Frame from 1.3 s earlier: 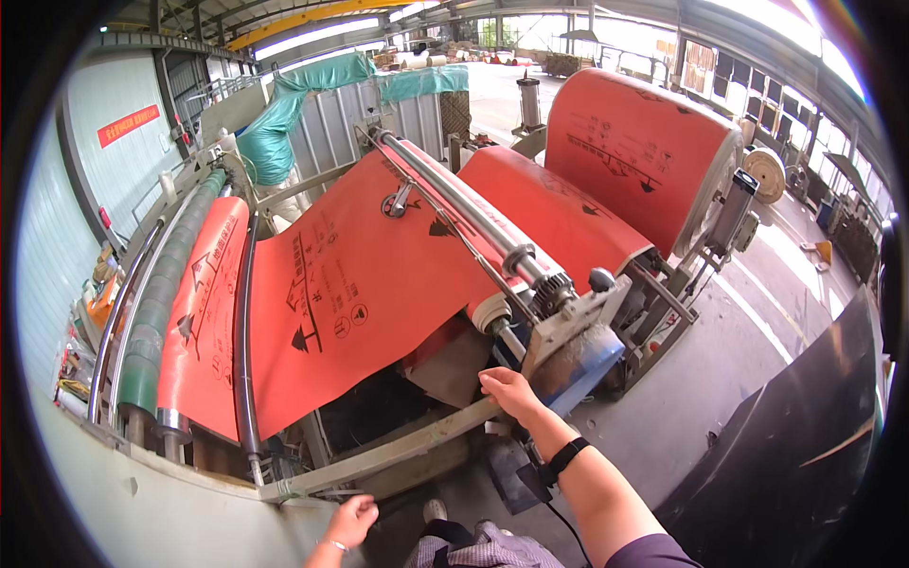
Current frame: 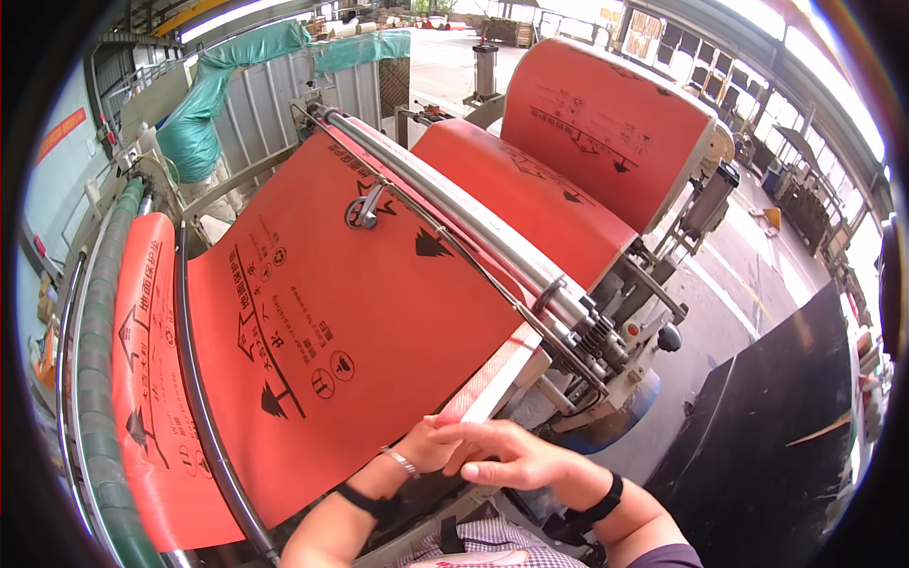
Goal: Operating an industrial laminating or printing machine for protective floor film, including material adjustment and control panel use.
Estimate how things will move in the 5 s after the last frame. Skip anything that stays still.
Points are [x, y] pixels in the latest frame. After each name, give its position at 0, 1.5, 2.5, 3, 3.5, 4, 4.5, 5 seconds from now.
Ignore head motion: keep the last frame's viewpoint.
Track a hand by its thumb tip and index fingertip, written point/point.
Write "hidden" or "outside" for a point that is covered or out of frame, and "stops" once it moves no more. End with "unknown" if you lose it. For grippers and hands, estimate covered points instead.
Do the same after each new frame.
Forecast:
red and white edge trim strip: [490, 381] [335, 453] [484, 520] [465, 465] [461, 425] [458, 431] [461, 441] [453, 437]
left hand: [468, 443]/[471, 440] [102, 412]/[123, 446] [389, 500]/[389, 493] [384, 509]/[380, 491] [387, 491]/[373, 484] [382, 499]/[370, 494] [383, 506]/[369, 504] [371, 508]/[361, 507]
right hand: [464, 472]/[437, 436] [369, 456]/[364, 388] [536, 409]/[520, 409] [511, 380]/[507, 386] [494, 407]/[495, 390] [531, 387]/[542, 386] [490, 428]/[487, 423] [522, 401]/[527, 385]

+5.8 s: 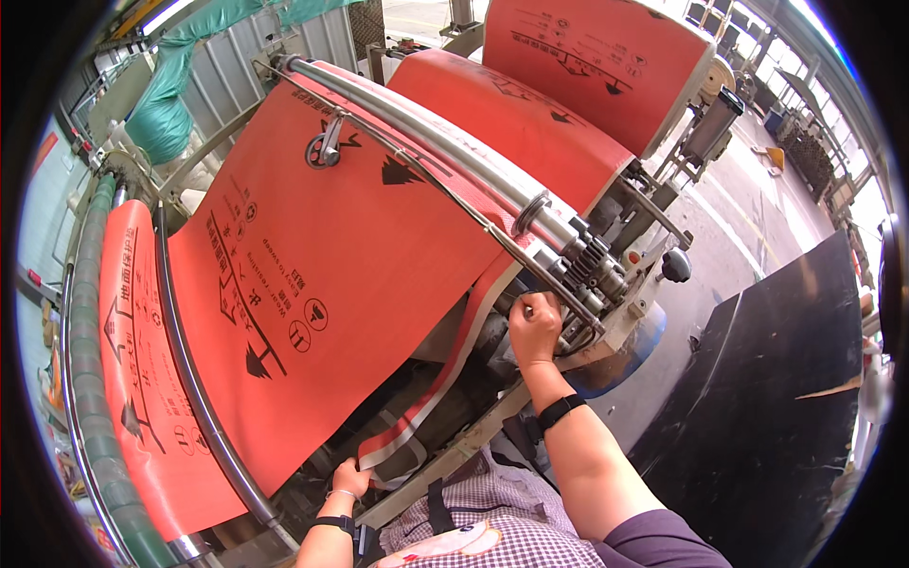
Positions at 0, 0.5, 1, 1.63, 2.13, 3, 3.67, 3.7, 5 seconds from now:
red and white edge trim strip: [445, 379] [450, 389] [461, 363] [449, 390] [420, 418] [430, 416] [452, 391] [452, 391] [441, 371]
thin translucent film strip: [523, 307] [527, 303] [427, 410] [422, 393] [418, 378] [467, 323] [523, 308] [522, 307] hidden
left hand: [372, 467]/[360, 465] [375, 475]/[365, 472] [375, 471]/[364, 466] [373, 473]/[362, 471] [370, 465]/[360, 464] [377, 471]/[365, 470] [377, 479]/[367, 475] [377, 479]/[367, 475] [360, 439]/[357, 440]
right hand: [522, 301]/[524, 302] [538, 294]/[532, 301] [442, 388]/[444, 396] [506, 316]/[509, 318] [446, 386]/[445, 375] [465, 346]/[465, 351] [526, 311]/[537, 299] [526, 309]/[538, 296] [510, 318]/[505, 316]

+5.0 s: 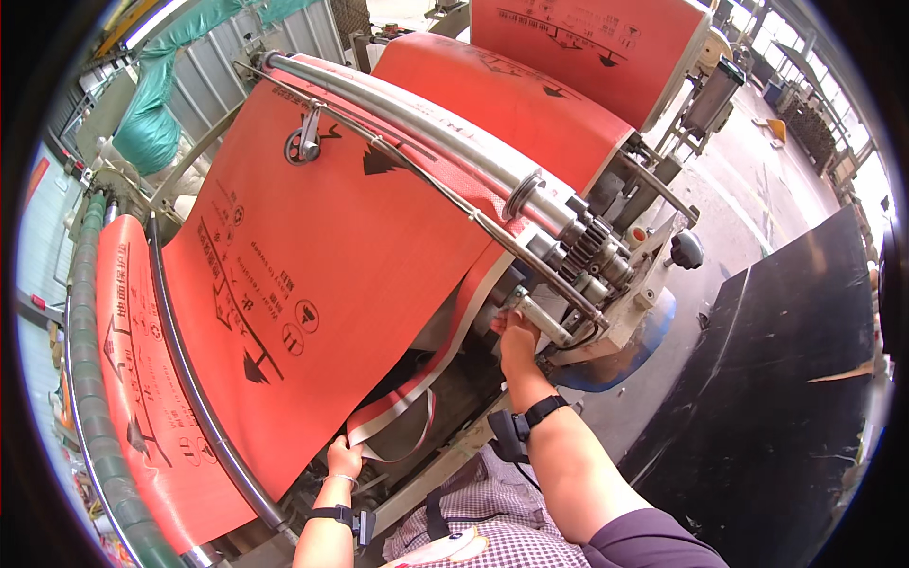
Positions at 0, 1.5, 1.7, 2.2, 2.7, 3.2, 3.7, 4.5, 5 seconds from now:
red and white edge trim strip: [439, 364] [470, 369] [449, 394] [460, 351] [467, 361] [464, 362] [456, 363] [436, 369] [393, 365]
thin translucent film strip: hidden [488, 331] [468, 344] [474, 338] [479, 333] [484, 328] [511, 313] [431, 404] hidden
left hand: [360, 439]/[358, 441] [366, 455]/[359, 454] [369, 453]/[362, 447] [368, 449]/[361, 445] [360, 456]/[352, 457] [366, 454]/[357, 451] [375, 461]/[366, 455] [369, 463]/[364, 463] [330, 418]/[318, 412]
right hand: [506, 307]/[501, 305] [497, 326]/[492, 329] [456, 373]/[455, 370] [502, 324]/[510, 309] [511, 309]/[513, 305] [495, 331]/[493, 331] [515, 319]/[526, 295] [445, 462]/[429, 456] [472, 355]/[467, 348]

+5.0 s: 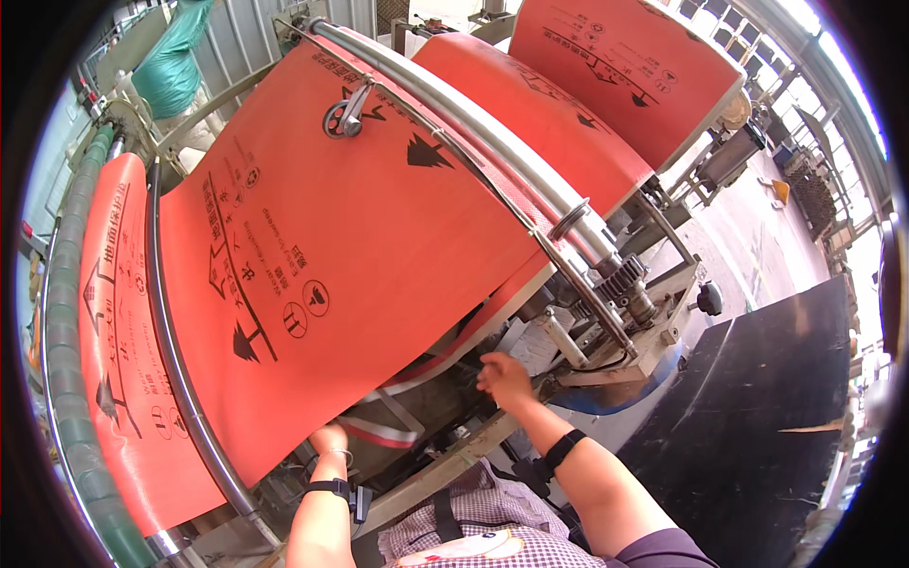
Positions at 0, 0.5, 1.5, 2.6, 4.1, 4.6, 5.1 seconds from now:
left hand: [325, 406]/[313, 399] [375, 435]/[358, 426] [350, 480]/[345, 476] [358, 505]/[341, 493] outside outside outside
right hand: [487, 366]/[481, 359] [558, 312]/[555, 311] [543, 336]/[547, 330] [481, 354]/[474, 343] [437, 345]/[426, 325] [437, 340]/[425, 318] [441, 336]/[442, 333]

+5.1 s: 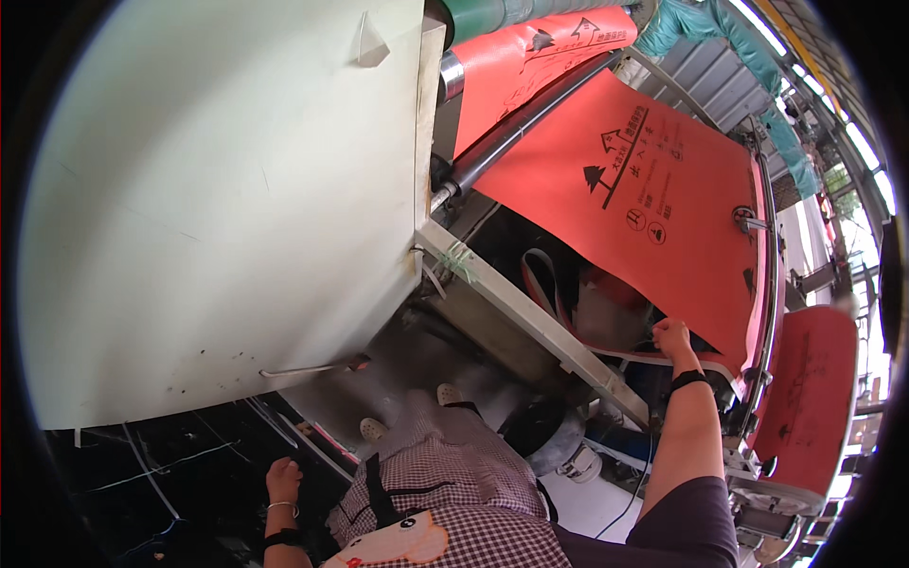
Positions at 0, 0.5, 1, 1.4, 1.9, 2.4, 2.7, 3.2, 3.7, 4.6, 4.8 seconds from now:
left hand: [294, 465]/[293, 461] [329, 489]/[326, 485] [337, 467]/[330, 461] [340, 461]/[333, 454] [345, 462]/[337, 456] [349, 466]/[341, 460] [349, 469]/[341, 463] [351, 465]/[343, 459] [334, 456]/[325, 450] [208, 366]/[212, 368] [205, 332]/[206, 331]
right hand: [654, 330]/[653, 330] [635, 382]/[638, 359] [631, 374]/[633, 368] [637, 347]/[645, 341] [639, 346]/[635, 340] [639, 341]/[638, 343] [626, 374]/[643, 378] [647, 335]/[645, 340] [630, 334]/[637, 345] [489, 430]/[490, 435] [466, 342]/[470, 347]

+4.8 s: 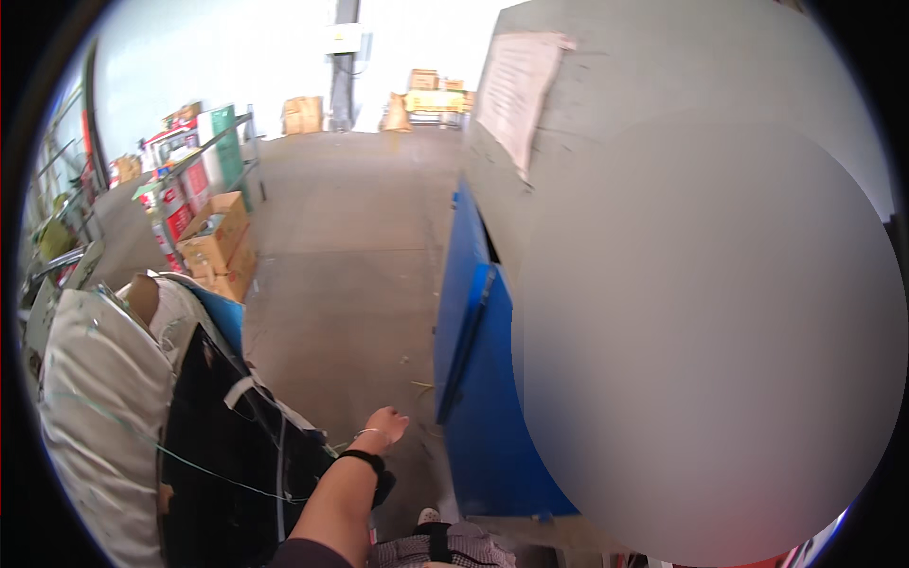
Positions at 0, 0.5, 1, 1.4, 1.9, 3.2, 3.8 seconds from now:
left hand: [410, 424]/[402, 419] [345, 359]/[336, 363] [310, 330]/[306, 336] [316, 269]/[313, 275] [361, 210]/[358, 213] [553, 265]/[556, 270] [567, 280]/[572, 289]
right hand: [581, 552]/[577, 556] [553, 437]/[553, 439] [484, 353]/[488, 356] [444, 331]/[452, 336] [445, 255]/[443, 266] [523, 120]/[527, 113] [541, 78]/[554, 62]

